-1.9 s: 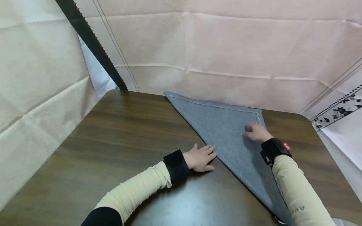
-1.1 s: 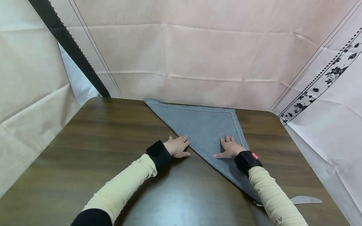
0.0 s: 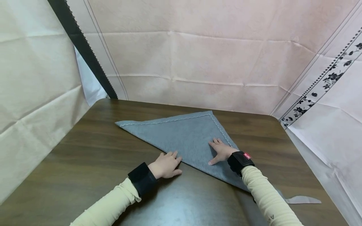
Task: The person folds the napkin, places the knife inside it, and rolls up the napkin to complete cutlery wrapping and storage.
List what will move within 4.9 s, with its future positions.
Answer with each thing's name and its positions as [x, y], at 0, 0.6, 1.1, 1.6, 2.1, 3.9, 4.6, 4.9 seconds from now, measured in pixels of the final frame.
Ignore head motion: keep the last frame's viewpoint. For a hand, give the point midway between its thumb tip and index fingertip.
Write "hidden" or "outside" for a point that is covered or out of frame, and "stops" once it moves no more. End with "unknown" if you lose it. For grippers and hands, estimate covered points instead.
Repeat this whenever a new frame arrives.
gray cloth napkin: [193, 138] [187, 139] [190, 142] [190, 142] [188, 145] [188, 158] stops
left hand: [181, 165] [181, 169] [167, 155] [136, 145] [129, 151] [140, 171] [168, 179] [162, 178]
right hand: [207, 152] [203, 149] [221, 164] [253, 177] [252, 178] [240, 183] [210, 186] [225, 189]

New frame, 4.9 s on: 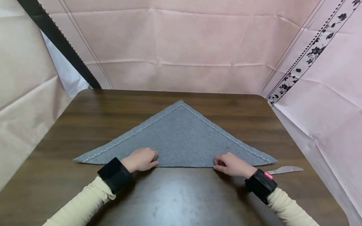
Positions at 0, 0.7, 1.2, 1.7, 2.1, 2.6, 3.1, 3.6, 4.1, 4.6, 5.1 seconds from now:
silver table knife: [273, 172] [273, 171] [274, 173] [275, 175] [273, 173] [262, 166] [245, 157] [218, 151] [200, 151] [189, 152] [184, 156]
left hand: [155, 164] [156, 163] [155, 163] [155, 162] [155, 162] [155, 163] [155, 163] [154, 163] [154, 163] [161, 158] [161, 160]
right hand: [217, 168] [270, 173] [268, 174] [266, 176] [255, 174] [245, 167] [230, 158] [204, 153] [188, 153] [177, 154] [179, 158]

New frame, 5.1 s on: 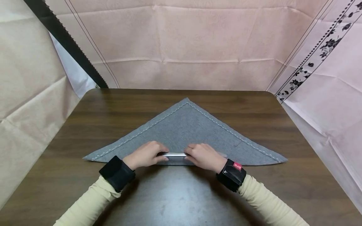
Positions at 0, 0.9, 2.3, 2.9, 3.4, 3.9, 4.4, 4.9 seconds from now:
silver table knife: [190, 154] [189, 155] [187, 156] [190, 156] [185, 156] [184, 156] [184, 156] [179, 157]
left hand: [167, 159] [160, 158] [160, 157] [134, 145] [91, 154] [89, 157] [106, 143] [128, 142]
right hand: [185, 157] [204, 158] [204, 157] [196, 157] [184, 159] [184, 159] [182, 160] [146, 149]

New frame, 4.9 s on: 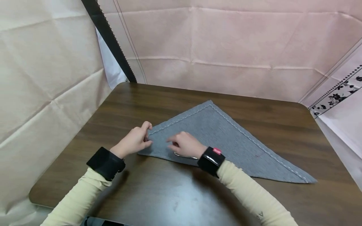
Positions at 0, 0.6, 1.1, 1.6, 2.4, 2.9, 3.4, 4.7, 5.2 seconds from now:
gray cloth napkin: [207, 140] [208, 141] [208, 141] [208, 140] [215, 141] stops
left hand: [150, 136] [155, 136] [157, 137] [158, 139] [179, 151] [177, 160] [178, 160] [188, 129] [200, 152]
right hand: [166, 145] [153, 142] [163, 139] [186, 135] [231, 145] [240, 162] [240, 170] [238, 173] [235, 170]

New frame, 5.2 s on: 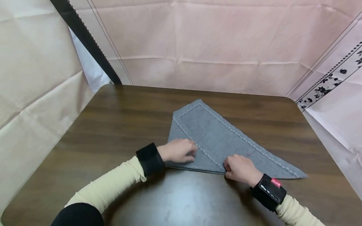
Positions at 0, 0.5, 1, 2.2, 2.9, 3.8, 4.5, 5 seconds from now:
left hand: [190, 156] [178, 164] [161, 162] [200, 170] [226, 173] [229, 177] [259, 164] [269, 156]
right hand: [227, 172] [228, 172] [230, 172] [210, 176] [274, 175] [300, 178] [284, 156] [271, 157]

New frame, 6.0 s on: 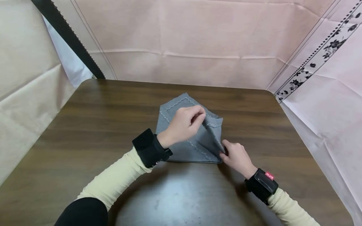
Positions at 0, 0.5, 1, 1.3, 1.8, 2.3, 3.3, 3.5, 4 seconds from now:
left hand: [203, 117] [170, 124] [164, 145] [165, 147] [158, 155] [159, 156] [161, 159] [163, 159] [163, 157]
right hand: [221, 152] [208, 157] [208, 158] [209, 158] [205, 157] [204, 130] [199, 130] [197, 148] [203, 160]

